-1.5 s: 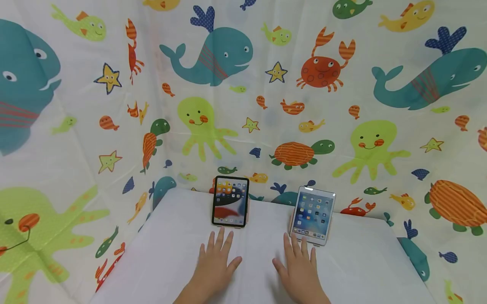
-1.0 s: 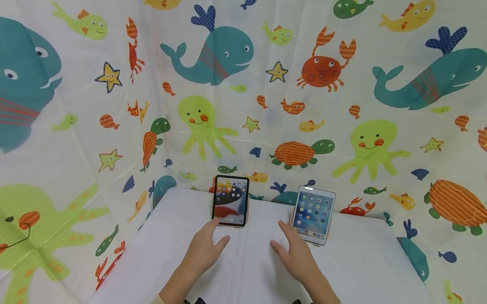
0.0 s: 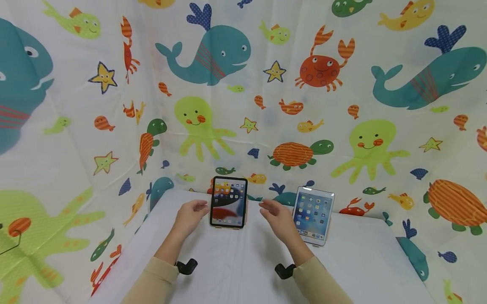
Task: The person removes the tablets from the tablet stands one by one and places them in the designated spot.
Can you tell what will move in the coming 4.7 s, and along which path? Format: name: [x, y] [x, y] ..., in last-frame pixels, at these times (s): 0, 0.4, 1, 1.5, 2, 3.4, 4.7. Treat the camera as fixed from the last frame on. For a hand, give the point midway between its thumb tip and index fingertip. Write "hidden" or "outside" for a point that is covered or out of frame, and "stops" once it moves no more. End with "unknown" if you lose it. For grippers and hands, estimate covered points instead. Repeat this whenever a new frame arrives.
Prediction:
left hand: [203, 206] [200, 198] [203, 191] [207, 186] [209, 185] [210, 185] [210, 189]
right hand: [256, 205] [252, 197] [247, 192] [242, 188] [241, 187] [240, 187] [241, 191]

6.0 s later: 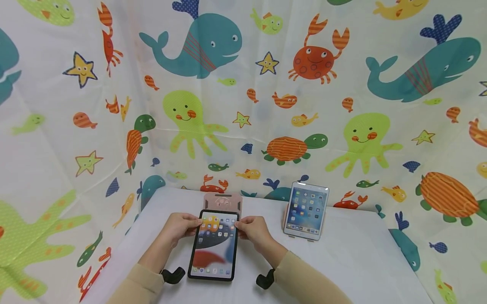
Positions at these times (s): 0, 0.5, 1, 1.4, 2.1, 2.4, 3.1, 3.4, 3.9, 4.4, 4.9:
black tablet: [215, 244] [213, 258] [213, 267] [216, 268] [213, 272] [212, 273] [216, 272] [216, 271] [216, 272] [224, 274] [222, 275]
left hand: [197, 222] [195, 236] [195, 245] [193, 249] [192, 254] [190, 255] [191, 254] [191, 253] [192, 254] [193, 254] [194, 246]
right hand: [230, 225] [229, 238] [228, 248] [227, 253] [227, 257] [227, 257] [227, 257] [228, 256] stops

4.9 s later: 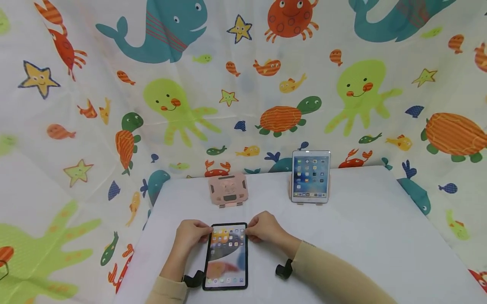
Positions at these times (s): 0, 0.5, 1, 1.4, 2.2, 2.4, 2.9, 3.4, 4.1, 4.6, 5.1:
left hand: [206, 231] [215, 220] [227, 212] [235, 205] [253, 188] [257, 185] [263, 178] [269, 175] [282, 168] [290, 165] [292, 161]
right hand: [241, 234] [246, 226] [262, 219] [279, 214] [316, 195] [321, 190] [332, 177] [334, 170] [329, 164] [325, 161] [324, 161]

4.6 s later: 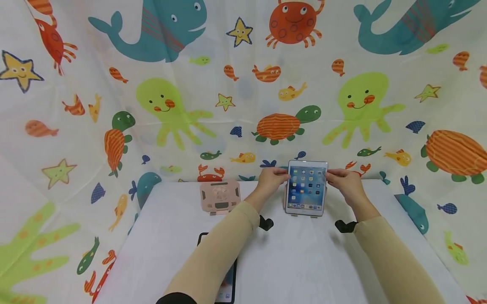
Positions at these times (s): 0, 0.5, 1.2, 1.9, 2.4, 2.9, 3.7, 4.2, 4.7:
white tablet: [307, 187] [306, 188] [307, 187] [306, 187] [307, 190] [306, 196] [305, 205] [305, 217] [305, 232]
left hand: [286, 174] [288, 170] [288, 171] [287, 169] [288, 171] [286, 175] [284, 183] [283, 195] [281, 210]
right hand: [323, 172] [321, 171] [321, 172] [320, 170] [321, 171] [319, 175] [317, 183] [316, 194] [314, 209]

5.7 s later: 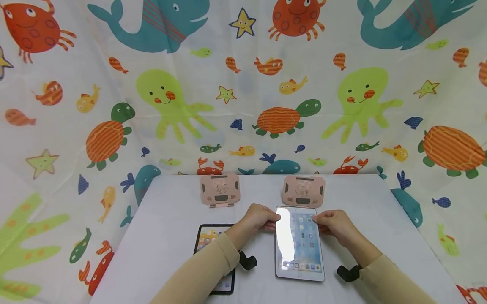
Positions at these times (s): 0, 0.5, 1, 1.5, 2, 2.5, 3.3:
left hand: [276, 220] [278, 225] [279, 228] [279, 228] [278, 228] stops

